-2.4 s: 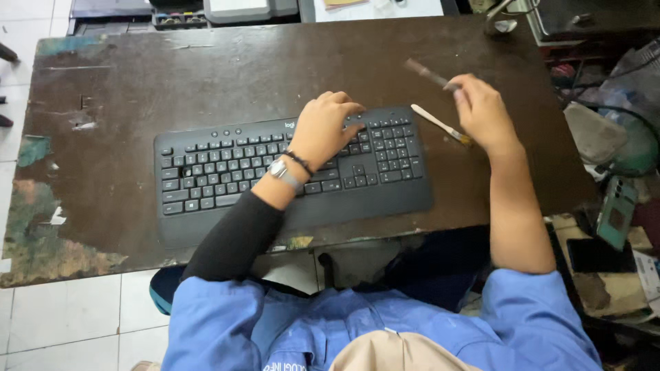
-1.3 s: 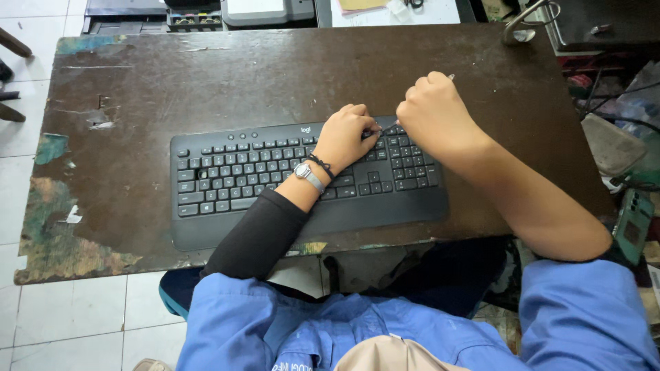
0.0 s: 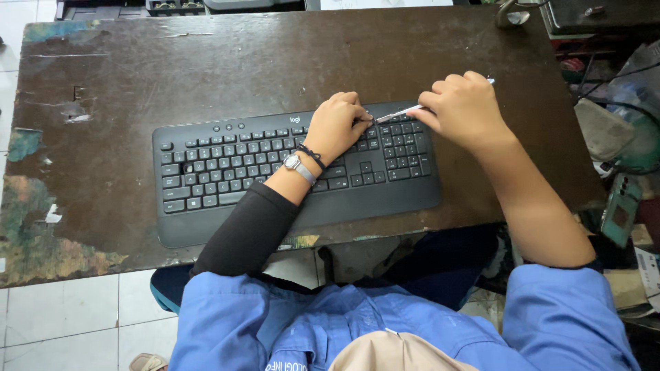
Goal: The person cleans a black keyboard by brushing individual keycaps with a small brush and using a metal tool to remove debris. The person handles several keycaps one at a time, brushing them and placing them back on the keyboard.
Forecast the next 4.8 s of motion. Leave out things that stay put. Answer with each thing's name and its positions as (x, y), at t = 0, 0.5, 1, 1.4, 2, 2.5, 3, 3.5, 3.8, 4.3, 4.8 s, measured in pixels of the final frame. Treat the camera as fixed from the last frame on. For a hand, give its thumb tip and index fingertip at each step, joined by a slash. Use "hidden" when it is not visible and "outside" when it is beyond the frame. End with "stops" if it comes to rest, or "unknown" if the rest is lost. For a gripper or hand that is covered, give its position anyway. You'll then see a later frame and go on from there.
slim metal pry tool: (433, 102) (424, 103) (420, 107) (392, 99) (381, 62) (385, 59) (418, 106) (417, 107) (413, 105) (410, 101) (442, 82)
small black keycap: hidden hidden (352, 116) (359, 98) (357, 64) stops
left hand: (368, 122)/(367, 122) (367, 128)/(366, 119) (371, 124)/(371, 114) (359, 111)/(355, 72) (340, 98)/(330, 61) (344, 102)/(343, 91) (352, 130)/(356, 118) (352, 130)/(351, 124) (354, 130)/(356, 119) (356, 117)/(358, 108) (343, 74)/(342, 72)
right hand: (409, 112)/(430, 108) (393, 122)/(406, 110) (392, 114)/(405, 112) (365, 105)/(364, 92) (360, 66)/(358, 61) (361, 65)/(361, 53) (387, 118)/(390, 116) (381, 121)/(391, 119) (373, 123)/(390, 116) (379, 104)/(398, 107) (405, 78)/(420, 87)

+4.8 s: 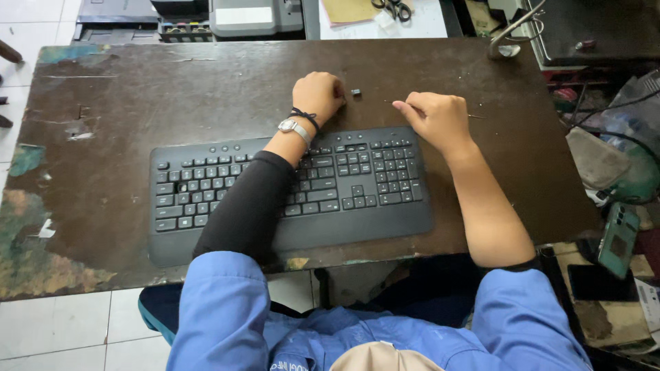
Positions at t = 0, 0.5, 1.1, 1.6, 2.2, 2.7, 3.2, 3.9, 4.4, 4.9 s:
slim metal pry tool: (433, 109) (428, 113) (428, 113) (437, 114) (398, 96) (382, 92) (384, 89) (383, 86) (383, 86) (389, 108)
left hand: (339, 99)/(339, 97) (345, 94)/(345, 93) (351, 94)/(349, 90) (352, 95)/(351, 90) (348, 97)/(348, 91) (349, 95)/(348, 89) (348, 96)/(348, 88) (348, 96)/(349, 88) (348, 97)/(350, 88) (351, 123)/(355, 118)
right hand: (397, 105)/(412, 113) (393, 111)/(404, 115) (396, 111)/(406, 114) (397, 110)/(408, 114) (364, 100)/(367, 82) (365, 97)/(362, 82) (365, 97)/(368, 86) (363, 99)/(364, 86) (363, 99)/(363, 86) (388, 109)/(381, 92)

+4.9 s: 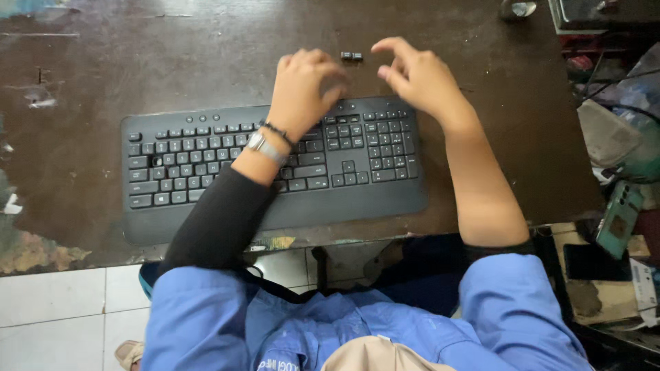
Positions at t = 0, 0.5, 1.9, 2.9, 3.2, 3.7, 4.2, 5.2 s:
slim metal pry tool: (386, 72) (393, 104) (444, 66) (409, 97) (431, 99) (411, 123) (419, 118) (409, 136)
left hand: (343, 88)/(347, 82) (327, 126)/(327, 116) (328, 55)/(334, 37) (347, 89)/(349, 84) (360, 138)/(362, 120) (355, 136)/(353, 126) stops
right hand: (383, 73)/(377, 52) (359, 115)/(361, 107) (408, 51)/(417, 62) (371, 106)/(382, 106) (376, 124)/(392, 119) (379, 127)/(383, 134) (379, 115)/(388, 125) (372, 124)/(379, 129)

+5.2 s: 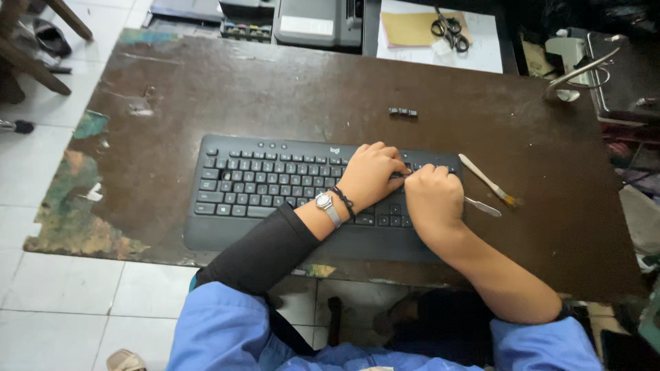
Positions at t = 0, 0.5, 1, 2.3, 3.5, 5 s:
slim metal pry tool: (454, 194) (461, 171) (469, 153) (454, 126) (450, 147) (474, 181)
right hand: (419, 177)/(426, 183) (426, 172)/(429, 176) (421, 170)/(427, 168) (423, 152)/(431, 163) (427, 171)/(430, 181) (426, 179)/(437, 177)

